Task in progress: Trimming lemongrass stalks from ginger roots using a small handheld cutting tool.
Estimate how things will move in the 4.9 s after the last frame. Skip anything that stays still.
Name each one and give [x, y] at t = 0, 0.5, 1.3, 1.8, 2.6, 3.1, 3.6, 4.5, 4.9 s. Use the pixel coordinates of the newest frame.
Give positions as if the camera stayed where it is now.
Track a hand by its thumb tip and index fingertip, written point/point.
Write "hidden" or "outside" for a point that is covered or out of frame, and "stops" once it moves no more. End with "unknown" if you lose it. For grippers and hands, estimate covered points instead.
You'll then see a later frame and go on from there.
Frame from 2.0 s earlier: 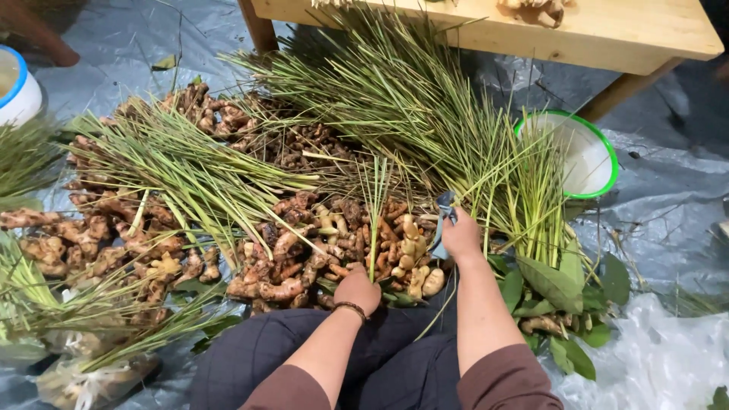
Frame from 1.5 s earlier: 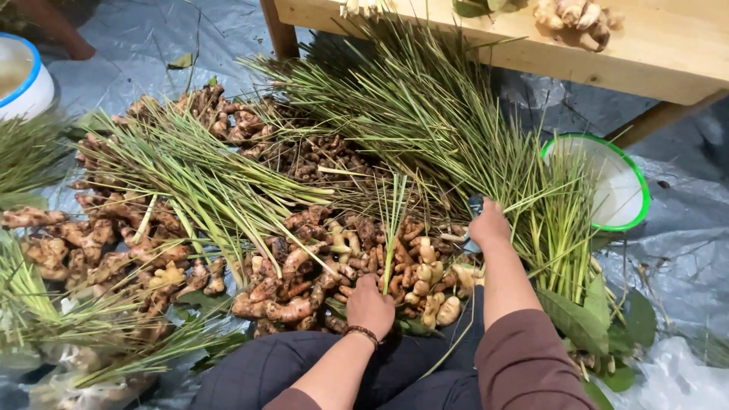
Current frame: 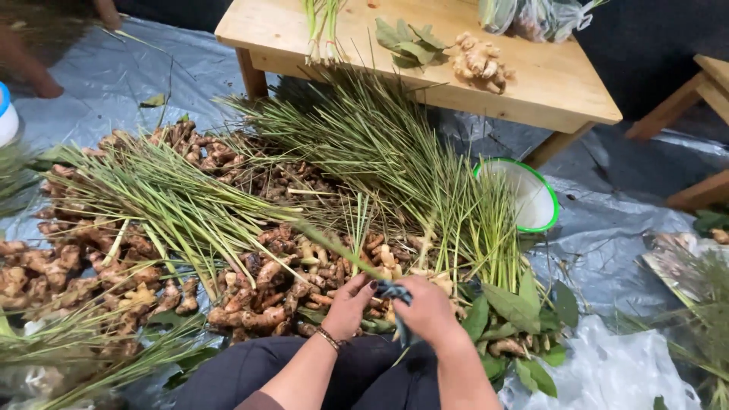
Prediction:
blue-grey cloth: [395, 298] [423, 283] [453, 273] [434, 283] [500, 247] [465, 263] [453, 268] [431, 278] [348, 272]
lemongrass stalk with root thread: [325, 241] [296, 274] [309, 250] [308, 249] [315, 243] [317, 244] [318, 245] [324, 245] [365, 235]
thin lemongrass stalk: hidden hidden [451, 224] [446, 229] [480, 187] [484, 203] hidden hidden hidden
left hand: [374, 284]/[379, 276] [310, 279]/[317, 279] [319, 271]/[327, 272] [319, 270]/[327, 271] [325, 269]/[333, 270] [326, 270]/[331, 272] [327, 271]/[334, 272] [331, 270]/[338, 271] [357, 281]/[364, 278]
right hand: [395, 302]/[394, 285] [429, 286]/[423, 274] [456, 265]/[460, 262] [432, 275]/[440, 273] [497, 248]/[504, 245] [475, 255]/[484, 234] [408, 273]/[410, 258] [431, 264]/[426, 256] [348, 271]/[376, 246]

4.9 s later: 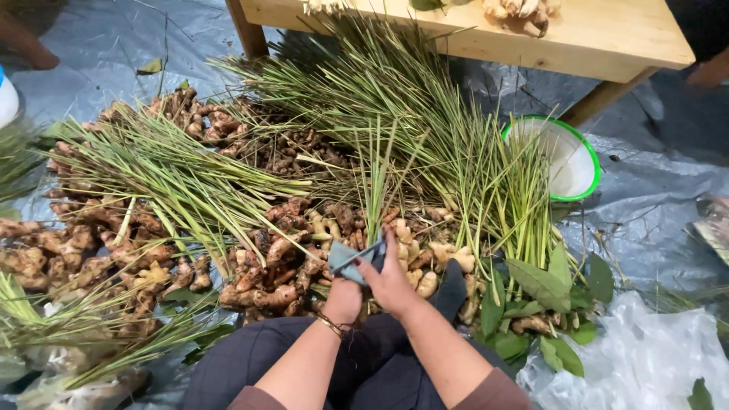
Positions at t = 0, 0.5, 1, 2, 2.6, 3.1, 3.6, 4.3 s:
blue-grey cloth: [354, 260] [385, 264] [417, 246] [496, 229] [362, 252] [355, 261] [358, 252] [408, 236]
lemongrass stalk with root thread: [374, 216] [419, 229] [440, 238] [449, 270] [337, 231] [330, 219] [331, 219] [329, 226]
left hand: [366, 264]/[373, 261] [385, 296]/[394, 292] [403, 313]/[398, 320] [390, 336]/[392, 349] [346, 260]/[352, 257] [350, 253]/[345, 245] [350, 253]/[348, 250] [344, 253]/[348, 254]
right hand: [353, 259]/[385, 229] [409, 252]/[401, 248] [443, 229]/[433, 232] [527, 228]/[512, 226] [357, 273]/[366, 241] [386, 250]/[387, 237] [362, 265]/[362, 255] [422, 228]/[429, 233]

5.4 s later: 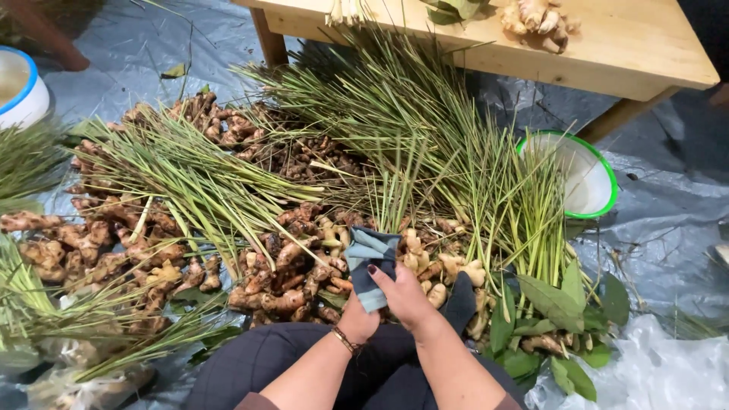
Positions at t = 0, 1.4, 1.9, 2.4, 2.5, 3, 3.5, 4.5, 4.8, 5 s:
blue-grey cloth: [370, 263] [467, 231] [482, 231] [526, 241] [546, 245] [363, 266] [357, 264] [381, 265] [411, 240] [396, 235]
lemongrass stalk with root thread: [386, 225] [455, 271] [462, 275] [450, 286] [397, 245] [376, 220] [357, 218] [431, 224] [384, 219] [386, 203]
left hand: [387, 285]/[396, 287] [411, 327]/[409, 342] [405, 333]/[400, 345] [386, 331]/[384, 344] [365, 303]/[368, 314] [362, 275]/[373, 276] [362, 271]/[370, 269] [399, 310]/[405, 313] [389, 285]/[395, 287] [389, 286]/[398, 287]
right hand: [373, 272]/[367, 267] [486, 228]/[475, 227] [506, 231]/[496, 228] [549, 252]/[537, 241] [569, 252]/[561, 243] [372, 275]/[377, 252] [367, 278]/[373, 267] [414, 243]/[407, 234] [435, 236]/[431, 219] [403, 248]/[388, 240]

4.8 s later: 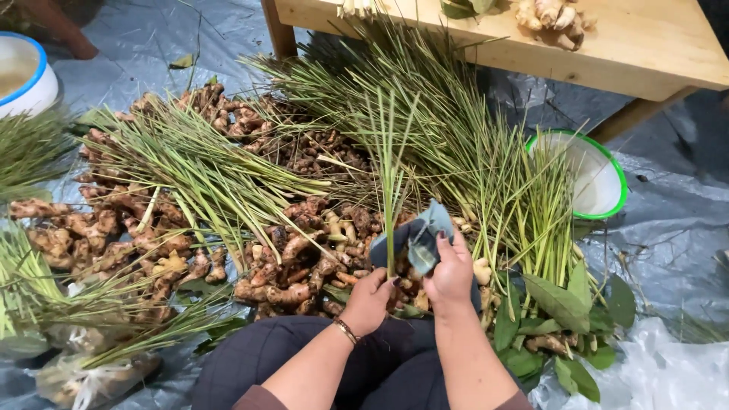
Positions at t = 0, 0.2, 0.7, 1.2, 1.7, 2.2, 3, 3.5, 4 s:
blue-grey cloth: [416, 238] [401, 233] [370, 256] [355, 306] [386, 284] [397, 260] [397, 261] [396, 247] [405, 251]
lemongrass stalk with root thread: [390, 216] [392, 200] [354, 204] [368, 215] [377, 225] [370, 217] [356, 216] [393, 209] [433, 222]
left hand: [393, 283]/[399, 285] [392, 284]/[402, 285] [389, 291]/[402, 276] [363, 295]/[373, 280] [385, 277]/[391, 260] [378, 273]/[385, 253] [374, 269]/[376, 252] [393, 288]/[399, 283] [414, 310]/[413, 308]
right hand: [440, 235]/[437, 217] [408, 246]/[393, 238] [392, 259]/[390, 254] [360, 336]/[353, 337] [430, 246]/[429, 239] [423, 249]/[421, 247] [425, 253]/[419, 254] [396, 268]/[393, 265] [426, 247]/[415, 240]

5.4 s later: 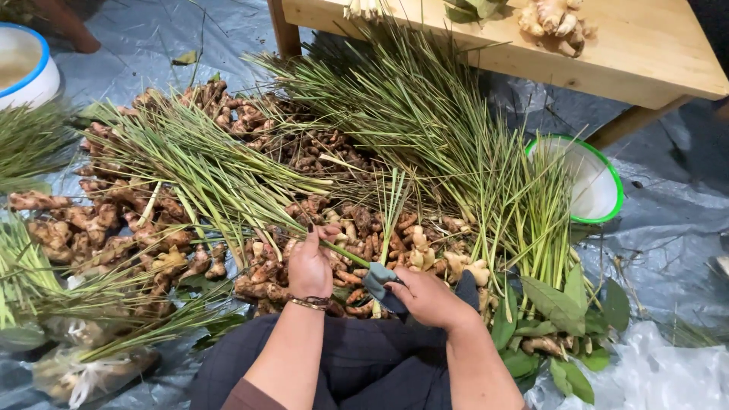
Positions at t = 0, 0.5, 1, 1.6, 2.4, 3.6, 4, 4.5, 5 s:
blue-grey cloth: [384, 285] [388, 273] [408, 249] [388, 256] [413, 247] [379, 277] [423, 244] [391, 253] [460, 241]
lemongrass stalk with root thread: [321, 241] [326, 229] [316, 250] [303, 238] [300, 278] [337, 215] [355, 198] [430, 215] [468, 252]
left hand: [308, 225]/[323, 243] [326, 223]/[333, 228] [379, 255]/[386, 257] [344, 241]/[352, 243] [384, 261]/[389, 259] [359, 254]/[366, 257] [351, 251]/[367, 249] [384, 282]/[389, 299] [416, 308]/[413, 332]
right hand: [390, 282]/[396, 289] [393, 265]/[386, 270] [432, 237]/[418, 249] [393, 256]/[391, 260] [431, 235]/[419, 241] [382, 291]/[373, 285] [447, 237]/[428, 237] [405, 253]/[397, 249] [483, 229]/[474, 224]

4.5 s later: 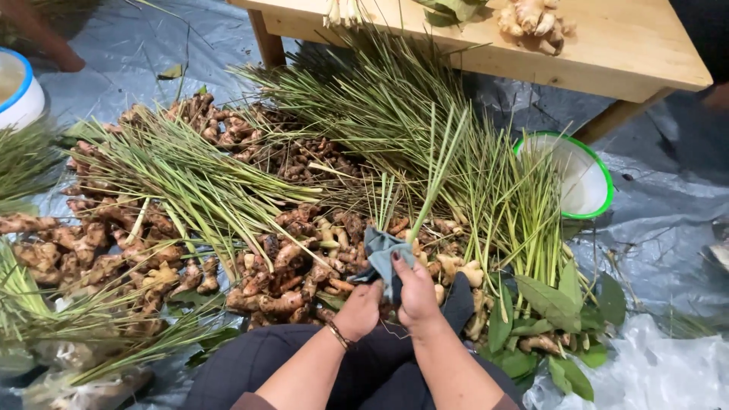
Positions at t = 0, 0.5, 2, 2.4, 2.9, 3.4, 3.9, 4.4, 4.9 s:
blue-grey cloth: [384, 259] [451, 244] [433, 239] [367, 266] [417, 248] [477, 237] [504, 238] [544, 247] [364, 266]
lemongrass stalk with root thread: [421, 219] [460, 254] [371, 202] [397, 205] [437, 234] [459, 272] [453, 282] [388, 209] [408, 218]
left hand: [379, 288]/[385, 305] [411, 313]/[409, 337] [345, 270]/[354, 293] [361, 287]/[368, 302] [393, 303]/[393, 331] [401, 319]/[394, 347] [378, 315]/[367, 342] [320, 274]/[321, 300] [357, 290]/[372, 310]
right hand: [398, 258]/[390, 255] [474, 231]/[465, 226] [470, 225]/[439, 213] [377, 265]/[367, 261] [436, 237]/[423, 235] [496, 233]/[485, 225] [521, 244]/[511, 228] [563, 251]/[559, 231] [377, 261]/[366, 258]

